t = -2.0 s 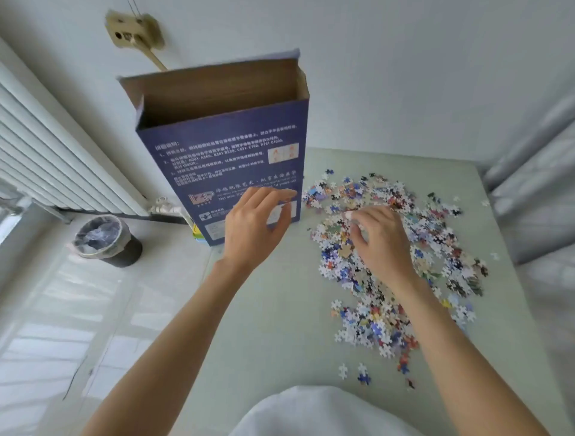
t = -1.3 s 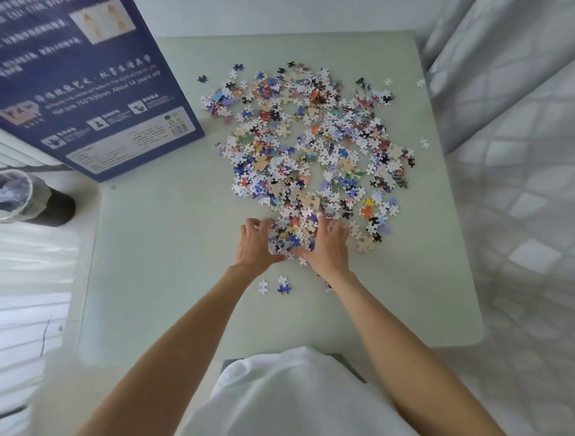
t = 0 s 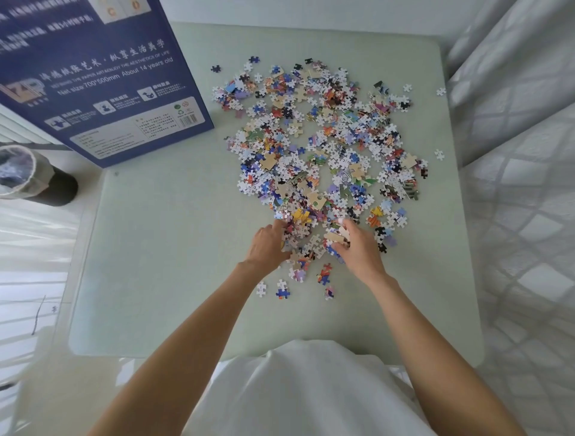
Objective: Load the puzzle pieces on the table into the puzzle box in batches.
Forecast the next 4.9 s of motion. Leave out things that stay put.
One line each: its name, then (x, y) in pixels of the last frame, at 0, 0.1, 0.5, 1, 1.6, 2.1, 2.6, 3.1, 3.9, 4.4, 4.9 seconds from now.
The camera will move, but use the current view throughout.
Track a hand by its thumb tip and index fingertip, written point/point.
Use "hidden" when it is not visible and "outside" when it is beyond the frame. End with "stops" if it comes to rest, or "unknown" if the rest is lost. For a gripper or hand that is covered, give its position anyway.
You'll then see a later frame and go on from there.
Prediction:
small handful of puzzle pieces: (287, 238) (288, 240) (284, 246) (271, 248) (98, 104) outside hidden hidden hidden hidden hidden
handful of puzzle pieces: (338, 237) (338, 239) (334, 242) (339, 243) (224, 135) outside outside outside hidden hidden hidden
left hand: (293, 250)/(283, 223) (293, 250)/(286, 229) (290, 253)/(281, 240) (278, 255)/(279, 243) (112, 116)/(104, 91) outside outside outside (170, 160)/(178, 145) (273, 291)/(255, 247) (296, 223)/(297, 203)
right hand: (333, 242)/(338, 223) (334, 244)/(338, 223) (334, 246)/(335, 232) (335, 249)/(339, 231) (210, 155)/(215, 118) outside outside outside (273, 180)/(270, 166) (282, 296)/(275, 269) (329, 252)/(330, 238)

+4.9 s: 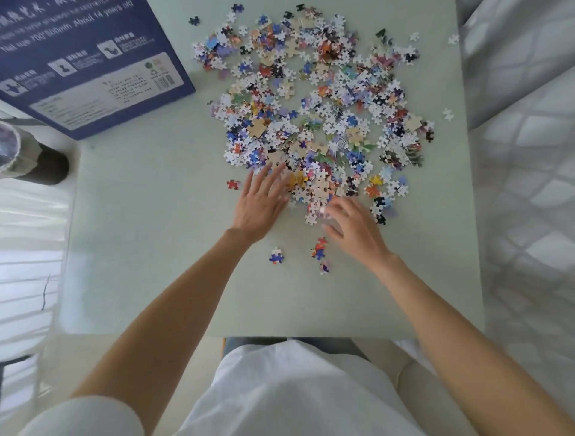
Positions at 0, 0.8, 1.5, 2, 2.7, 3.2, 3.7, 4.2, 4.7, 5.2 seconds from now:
pile of loose puzzle pieces: (319, 112) (316, 111) (314, 107) (307, 123) stops
handful of puzzle pieces: hidden hidden (282, 171) (281, 171) (273, 166) (257, 162) (230, 175) outside outside hidden
handful of puzzle pieces: hidden hidden (305, 172) (306, 171) (299, 171) (306, 169) (309, 180) outside outside outside
left hand: (287, 195)/(288, 173) (281, 242)/(280, 226) (286, 194)/(286, 136) (285, 190)/(281, 151) (271, 168)/(276, 152) (260, 167)/(257, 152) (239, 178)/(230, 167) outside outside outside
right hand: (324, 226)/(325, 211) (331, 209)/(349, 181) (298, 194)/(311, 153) (287, 188)/(314, 160) (293, 185)/(305, 158) (301, 170)/(307, 159) (303, 184)/(304, 169) outside outside outside

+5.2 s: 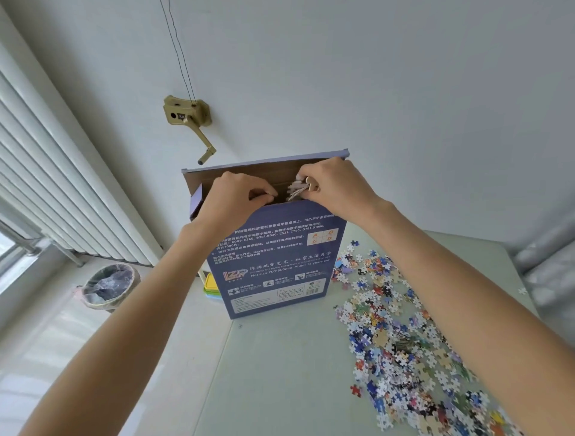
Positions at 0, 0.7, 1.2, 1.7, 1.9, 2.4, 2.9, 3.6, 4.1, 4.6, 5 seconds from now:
pile of loose puzzle pieces: (404, 346) (404, 346) (404, 346) (404, 346) (419, 328) (414, 328) (410, 326) stops
handful of puzzle pieces: (299, 188) (287, 193) hidden hidden hidden hidden hidden hidden hidden hidden hidden
handful of puzzle pieces: hidden hidden hidden hidden hidden hidden hidden (393, 365) (390, 361) (386, 364) (380, 373)
handful of puzzle pieces: hidden hidden hidden hidden hidden hidden hidden (414, 367) (416, 363) (413, 369) (432, 378)
left hand: (268, 192)/(275, 191) (266, 206)/(269, 204) (282, 213)/(285, 211) (317, 400)/(308, 371) (335, 402)/(329, 374) (392, 368)/(393, 352) (387, 340)/(361, 314) (404, 385)/(388, 347) (400, 378)/(389, 349) (393, 374)/(383, 357) (387, 379)/(379, 364)
right hand: (301, 188)/(299, 178) (282, 198)/(275, 186) (326, 227)/(321, 221) (399, 409)/(390, 391) (401, 428)/(387, 405) (481, 369)/(481, 350) (431, 359)/(433, 347) (405, 384)/(419, 348) (411, 367)/(416, 351) (414, 385)/(412, 356) (426, 387)/(429, 370)

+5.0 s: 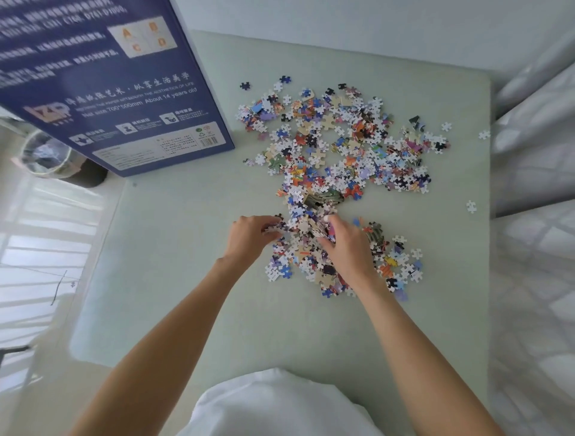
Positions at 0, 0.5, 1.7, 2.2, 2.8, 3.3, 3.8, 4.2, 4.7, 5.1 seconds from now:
pile of loose puzzle pieces: (337, 171) (337, 171) (337, 171) (337, 171) (337, 171) (337, 171) (331, 181) (332, 182) (329, 175) (325, 181)
handful of puzzle pieces: (275, 226) (222, 208) hidden hidden hidden hidden hidden hidden hidden hidden
handful of puzzle pieces: (327, 229) (312, 221) outside outside hidden hidden hidden hidden hidden hidden
handful of puzzle pieces: hidden hidden hidden hidden hidden hidden hidden (294, 253) (309, 248) (310, 250)
handful of puzzle pieces: hidden hidden hidden hidden hidden hidden hidden (338, 264) (334, 246) (330, 249)
left hand: (279, 231)/(277, 218) (230, 210)/(234, 196) outside outside outside outside (266, 246)/(253, 202) (304, 273)/(285, 224) (314, 269)/(306, 225) (316, 270)/(309, 232)
right hand: (318, 237)/(327, 222) (296, 227)/(310, 212) outside outside outside (136, 79)/(132, 68) (362, 297)/(385, 275) (317, 277)/(351, 251) (321, 265)/(344, 211) (320, 262)/(335, 227)

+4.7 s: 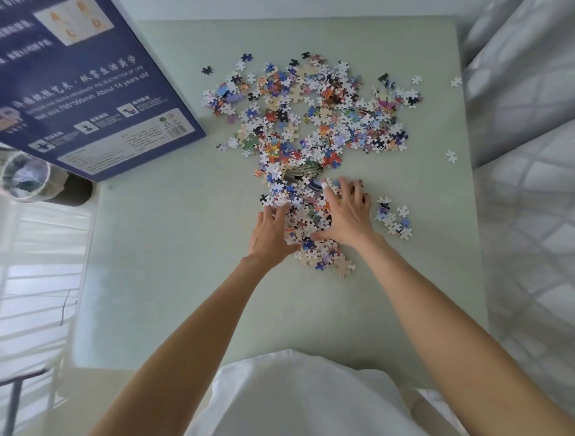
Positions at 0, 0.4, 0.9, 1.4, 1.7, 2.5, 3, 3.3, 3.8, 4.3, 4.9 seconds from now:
handful of puzzle pieces: (295, 223) (296, 225) (290, 224) (273, 231) (269, 232) outside outside hidden hidden hidden hidden
handful of puzzle pieces: (319, 218) (316, 221) (311, 221) (322, 215) (326, 215) (181, 104) outside outside outside outside hidden
left hand: (302, 244)/(288, 201) (304, 244)/(293, 208) (295, 227)/(292, 215) (282, 236)/(275, 222) (273, 237)/(272, 221) outside outside outside outside outside outside
right hand: (309, 238)/(324, 180) (308, 235)/(317, 199) (306, 228)/(310, 206) (318, 220)/(320, 201) (322, 221)/(325, 208) (165, 121)/(162, 87) outside outside outside outside outside

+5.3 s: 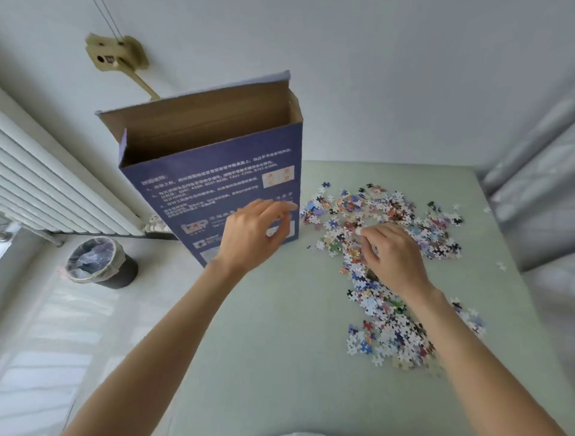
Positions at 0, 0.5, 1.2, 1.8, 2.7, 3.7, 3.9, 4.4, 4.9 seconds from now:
pile of loose puzzle pieces: (373, 270) (378, 253) (383, 261) (382, 270) (385, 265) (381, 269) (382, 269) (381, 257) (381, 257)
large handful of puzzle pieces: hidden hidden hidden hidden hidden (388, 341) (397, 343) (388, 329) (384, 325)
left hand: (286, 212)/(293, 207) (353, 237)/(347, 219) (395, 229)/(381, 220) (404, 238)/(394, 224) (405, 282)/(398, 263) (366, 353)/(361, 326) (371, 344)/(366, 318) (388, 349)/(371, 307) (382, 339)/(367, 319)
right hand: (363, 238)/(358, 234) (428, 245)/(427, 233) (410, 244)/(400, 232) (442, 211)/(447, 199) (465, 268)/(473, 255) (408, 323)/(407, 297) (418, 362)/(433, 325) (389, 343)/(405, 310) (391, 337)/(394, 312)

